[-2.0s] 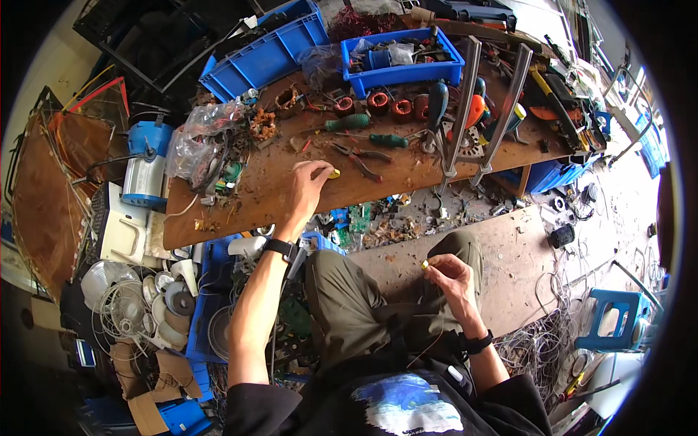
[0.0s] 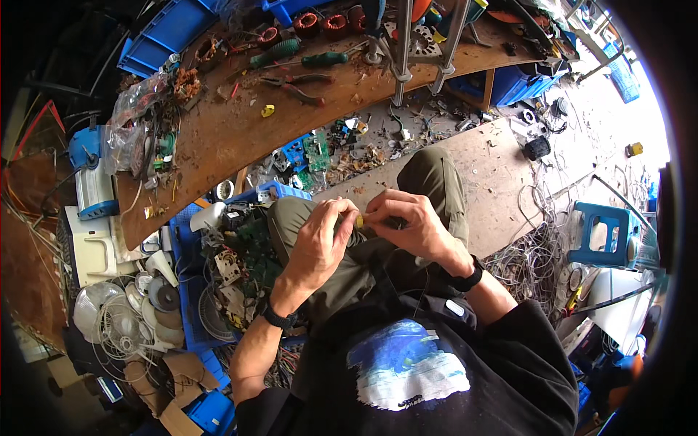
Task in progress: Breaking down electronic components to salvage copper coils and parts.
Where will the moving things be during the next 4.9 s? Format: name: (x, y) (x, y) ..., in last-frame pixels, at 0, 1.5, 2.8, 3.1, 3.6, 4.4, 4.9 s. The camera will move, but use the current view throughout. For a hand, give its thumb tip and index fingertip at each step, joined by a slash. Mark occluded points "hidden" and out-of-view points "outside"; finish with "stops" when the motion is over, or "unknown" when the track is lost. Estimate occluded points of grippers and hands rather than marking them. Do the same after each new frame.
left hand: (354, 216)/(351, 207) (360, 236)/(356, 217) (356, 224)/(353, 213) (352, 220)/(350, 209) (354, 223)/(349, 208) (355, 224)/(342, 224) (351, 215)/(334, 215)
right hand: (374, 225)/(373, 218) (375, 230)/(371, 219) (364, 224)/(359, 215) (365, 218)/(359, 215) (369, 217)/(359, 215) (364, 225)/(358, 217) (369, 217)/(360, 210)

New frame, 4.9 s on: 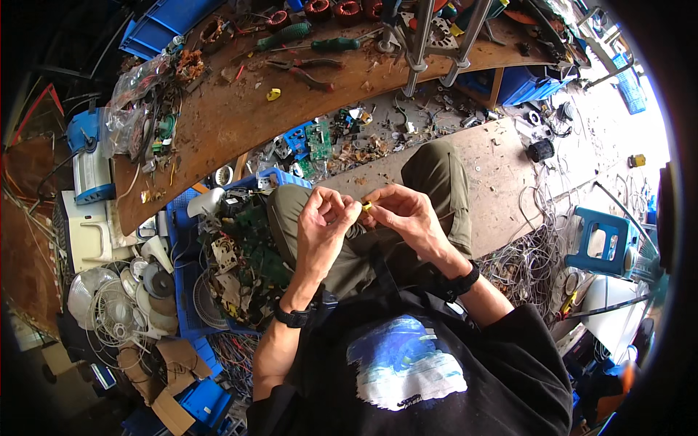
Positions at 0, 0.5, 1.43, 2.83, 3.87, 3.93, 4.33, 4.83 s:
small yellow-taped copper coil: (366, 207) (367, 211) (364, 206) (380, 193) (371, 204) (373, 203) (376, 198) (392, 187)
left hand: (355, 206)/(338, 205) (352, 209)/(334, 209) (357, 219)/(346, 208) (327, 325)/(352, 321) (378, 221)/(359, 206) (378, 214)/(366, 200) (369, 214)/(368, 203) (349, 204)/(349, 202)
right hand: (374, 208)/(365, 201) (371, 217)/(365, 209) (375, 203)/(368, 202) (390, 191)/(378, 190) (377, 208)/(373, 195) (379, 208)/(374, 196) (383, 201)/(378, 191) (400, 187)/(391, 185)

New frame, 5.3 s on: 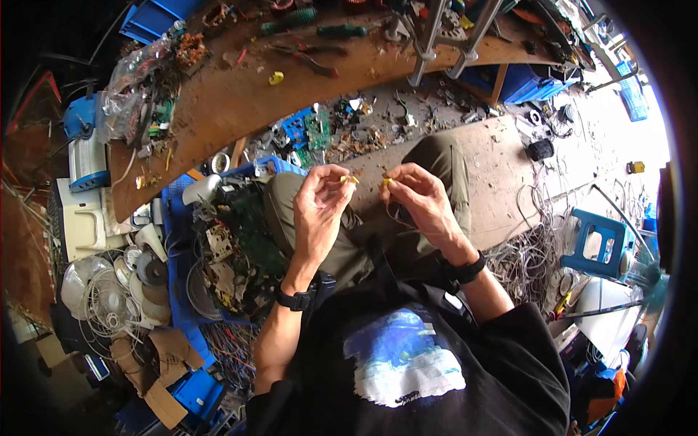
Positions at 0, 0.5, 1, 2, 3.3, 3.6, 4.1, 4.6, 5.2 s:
small yellow-taped copper coil: (386, 182) (406, 186) (402, 174) (369, 196) (375, 192) (377, 195) (376, 197) (371, 194) (370, 196)
crumpled yellow tape scrap: (348, 179) (284, 80) stops
left hand: (352, 184)/(346, 177) (283, 83)/(278, 80) (270, 92)/(267, 83) (362, 204)/(357, 190) (367, 202)/(369, 187) (371, 207)/(374, 189) (368, 205)/(369, 188) stops
right hand: (394, 184)/(387, 179) (410, 187)/(407, 183) (408, 176)/(408, 171) (376, 198)/(371, 193) (377, 199)/(377, 191) (379, 202)/(384, 198) (380, 199)/(382, 198) (381, 193)/(381, 203) (383, 194)/(379, 200)

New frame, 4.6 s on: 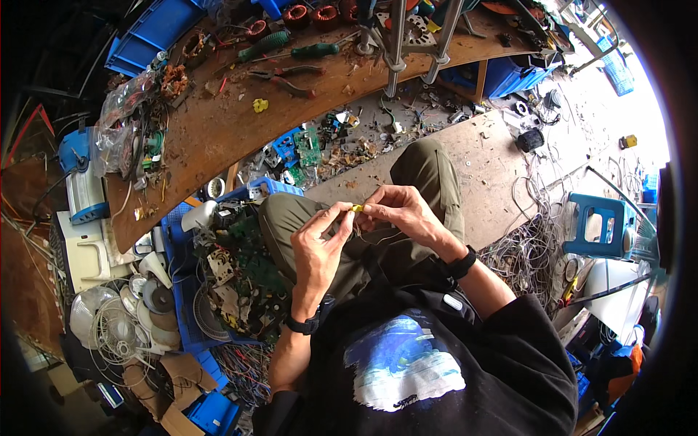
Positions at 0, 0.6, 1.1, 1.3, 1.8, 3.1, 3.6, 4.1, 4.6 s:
small yellow-taped copper coil: (358, 208) (357, 211) (354, 219) (357, 220) (356, 225) (350, 217) (350, 220) (352, 215) (352, 212)
left hand: (351, 217)/(348, 202) (351, 219)/(350, 203) (360, 224)/(353, 216) (356, 225)/(354, 215) (351, 228)/(351, 216) (356, 224)/(345, 210) stops
right hand: (368, 207)/(369, 216) (369, 207)/(366, 213) (365, 217)/(364, 217) (365, 223)/(363, 218) (367, 225)/(365, 223) (365, 230)/(364, 216) (371, 217)/(378, 217) (375, 206)/(382, 207) (372, 210)/(369, 206)

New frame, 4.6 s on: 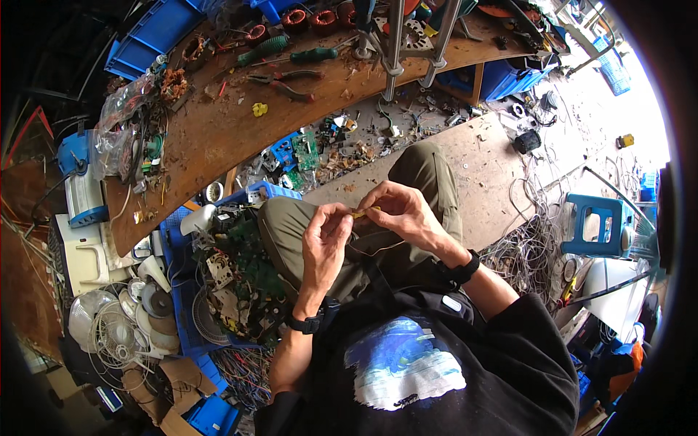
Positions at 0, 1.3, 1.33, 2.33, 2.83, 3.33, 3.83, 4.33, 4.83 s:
small yellow-taped copper coil: (351, 215) (335, 218) (335, 218) (304, 227) (293, 214) (293, 213) (324, 214) (343, 220) (332, 216)
left hand: (349, 218)/(348, 212) (334, 225)/(327, 212) (334, 225)/(328, 212) (305, 236)/(301, 226) (294, 225)/(290, 213) (298, 223)/(295, 209) (320, 223)/(311, 207) (337, 224)/(332, 213) (329, 224)/(325, 211)
right hand: (370, 213)/(368, 209) (369, 197)/(356, 200) (366, 197)/(354, 201) (265, 95)/(263, 86) (266, 100)/(259, 90) (299, 218)/(296, 201) (336, 214)/(330, 201) (355, 215)/(346, 200) (347, 220)/(346, 211)

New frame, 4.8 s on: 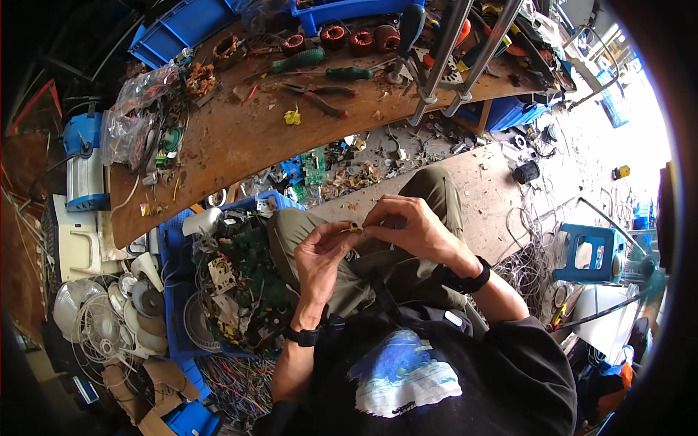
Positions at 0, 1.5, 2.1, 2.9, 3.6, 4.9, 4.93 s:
small yellow-taped copper coil: (354, 229) (348, 234) (351, 231) (369, 231) (372, 237) stops
left hand: (350, 236)/(346, 223) (343, 241)/(343, 234) (349, 241)/(346, 228) (362, 240)/(357, 225) (363, 240)/(357, 240) stops
right hand: (371, 233)/(370, 225) (412, 218)/(407, 219) (397, 218)/(403, 219) (376, 235)/(370, 230) (377, 242)/(370, 232) (383, 233)/(373, 230) (383, 233)/(373, 231)

